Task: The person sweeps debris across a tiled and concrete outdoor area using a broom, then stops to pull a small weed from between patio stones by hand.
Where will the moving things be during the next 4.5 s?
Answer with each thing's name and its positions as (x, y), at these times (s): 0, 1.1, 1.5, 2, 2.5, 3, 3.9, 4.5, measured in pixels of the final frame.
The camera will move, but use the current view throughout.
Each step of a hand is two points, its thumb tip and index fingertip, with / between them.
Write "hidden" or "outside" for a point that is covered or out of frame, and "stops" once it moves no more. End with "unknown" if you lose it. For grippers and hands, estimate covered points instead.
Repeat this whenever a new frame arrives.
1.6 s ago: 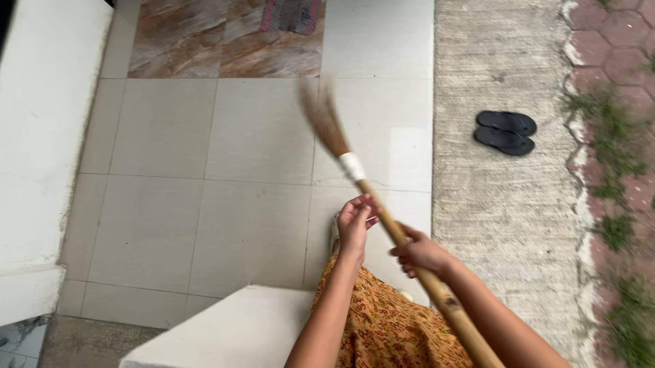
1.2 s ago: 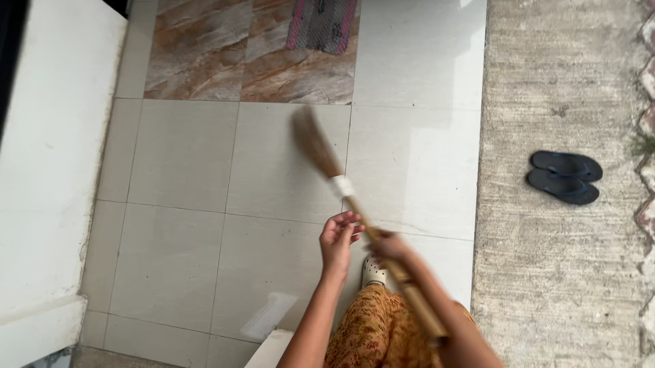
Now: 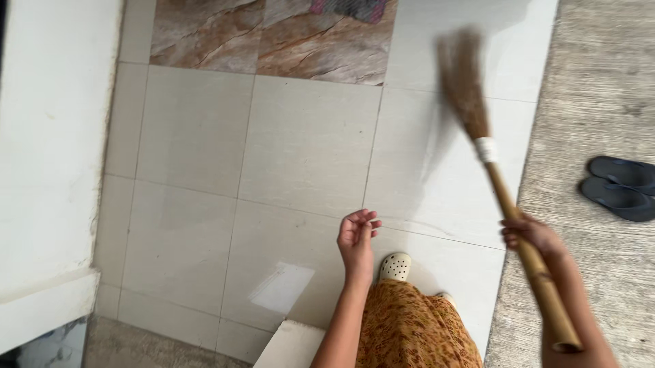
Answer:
bamboo-handled stick broom: (498, 188) outside outside outside outside outside outside outside
left hand: (367, 222)/(369, 214) outside outside outside outside outside outside outside
right hand: (499, 221)/(494, 212) outside outside outside outside outside outside outside

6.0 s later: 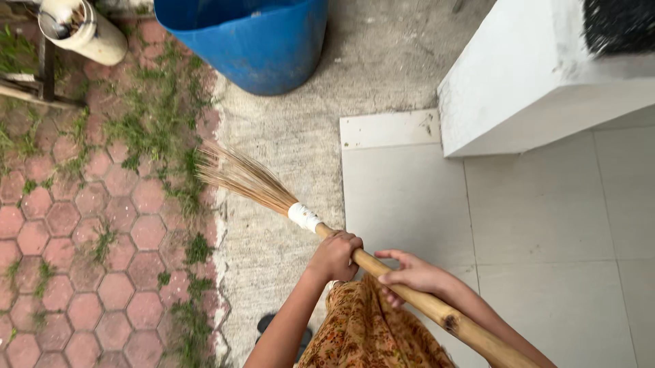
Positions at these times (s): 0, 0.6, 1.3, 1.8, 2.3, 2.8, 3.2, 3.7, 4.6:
bamboo-handled stick broom: (338, 241) outside outside outside outside outside outside outside outside
left hand: (354, 262)/(360, 249) (459, 40)/(458, 33) outside outside outside outside (422, 8)/(413, 5) outside outside
right hand: (383, 283)/(375, 250) outside outside outside outside outside outside outside outside

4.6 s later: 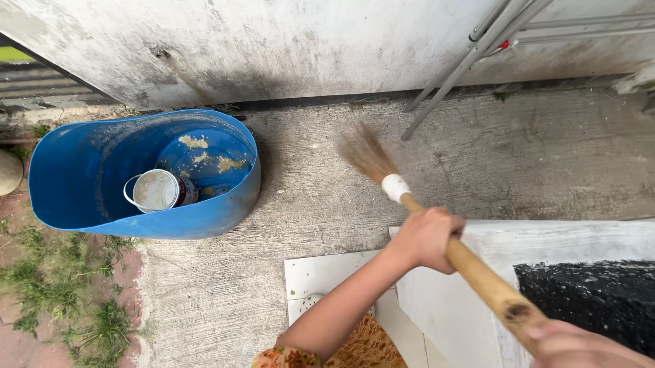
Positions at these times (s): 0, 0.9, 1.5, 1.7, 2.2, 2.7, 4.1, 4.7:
bamboo-handled stick broom: (422, 216) (356, 210) (325, 261) (351, 304) (356, 327) (340, 312) (514, 153) (477, 200)
left hand: (446, 253)/(446, 238) (388, 228)/(385, 217) (369, 271)/(363, 259) (414, 341)/(407, 326) (405, 360)/(410, 346) (377, 319)/(384, 308) (511, 206)/(509, 189) (470, 262)/(481, 250)
right hand: (477, 279)/(475, 275) (404, 303)/(404, 300) (384, 357)/outside (404, 367)/outside outside outside outside outside

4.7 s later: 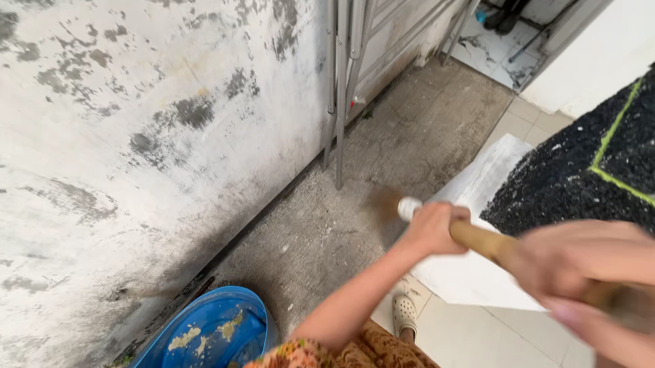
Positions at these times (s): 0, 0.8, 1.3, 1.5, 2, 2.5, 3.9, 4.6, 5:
bamboo-handled stick broom: (437, 221) (409, 229) (428, 222) (412, 249) (410, 250) (409, 242) outside outside outside
left hand: (461, 245)/(459, 233) (424, 238)/(422, 230) (445, 235)/(436, 225) (420, 248)/(415, 237) (420, 245)/(412, 249) (418, 244)/(408, 242) outside outside outside
right hand: (531, 301)/(562, 293) (407, 270)/(420, 270) (425, 288)/(436, 285) (394, 292)/(406, 288) (389, 310)/(401, 304) (382, 338)/(395, 332) outside outside outside

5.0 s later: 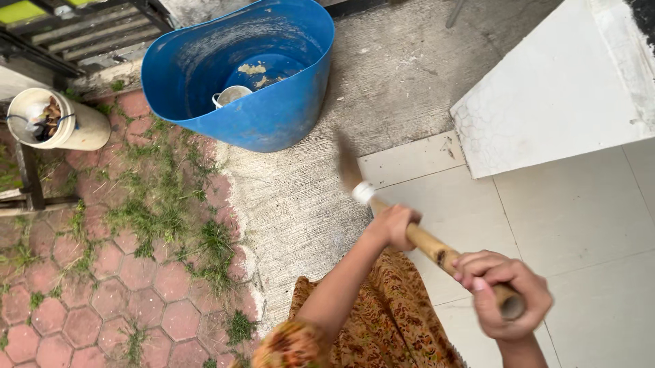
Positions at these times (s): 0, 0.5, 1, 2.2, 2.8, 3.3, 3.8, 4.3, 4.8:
bamboo-handled stick broom: (389, 215) (554, 263) (500, 295) (364, 235) (317, 279) (372, 248) (382, 320) outside (414, 365)
left hand: (415, 240)/(418, 229) (572, 310)/(561, 296) (551, 323)/(541, 316) (405, 240)/(402, 230) (370, 275)/(365, 264) (420, 256)/(409, 247) (439, 299)/(424, 293) outside/(398, 364) outside
right hand: (482, 276)/(482, 283) outside outside (462, 267)/(463, 284) (424, 281)/(431, 299) (514, 294)/(519, 299) (536, 291)/(540, 298) outside outside

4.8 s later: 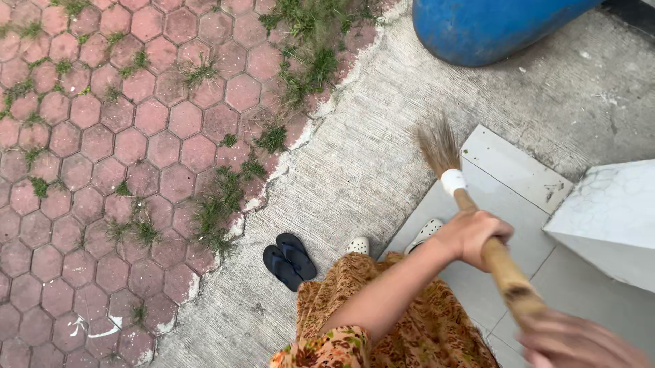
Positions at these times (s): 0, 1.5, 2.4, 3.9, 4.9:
bamboo-handled stick broom: (470, 212) (623, 209) outside (367, 128) (325, 76)
left hand: (491, 265)/(488, 248) (552, 172)/(551, 164) (568, 141)/(573, 136) (336, 103)/(337, 97) (238, 89)/(238, 84)
right hand: (522, 338)/(522, 335) (603, 247)/(610, 242) outside (414, 153)/(394, 130) (341, 101)/(341, 98)

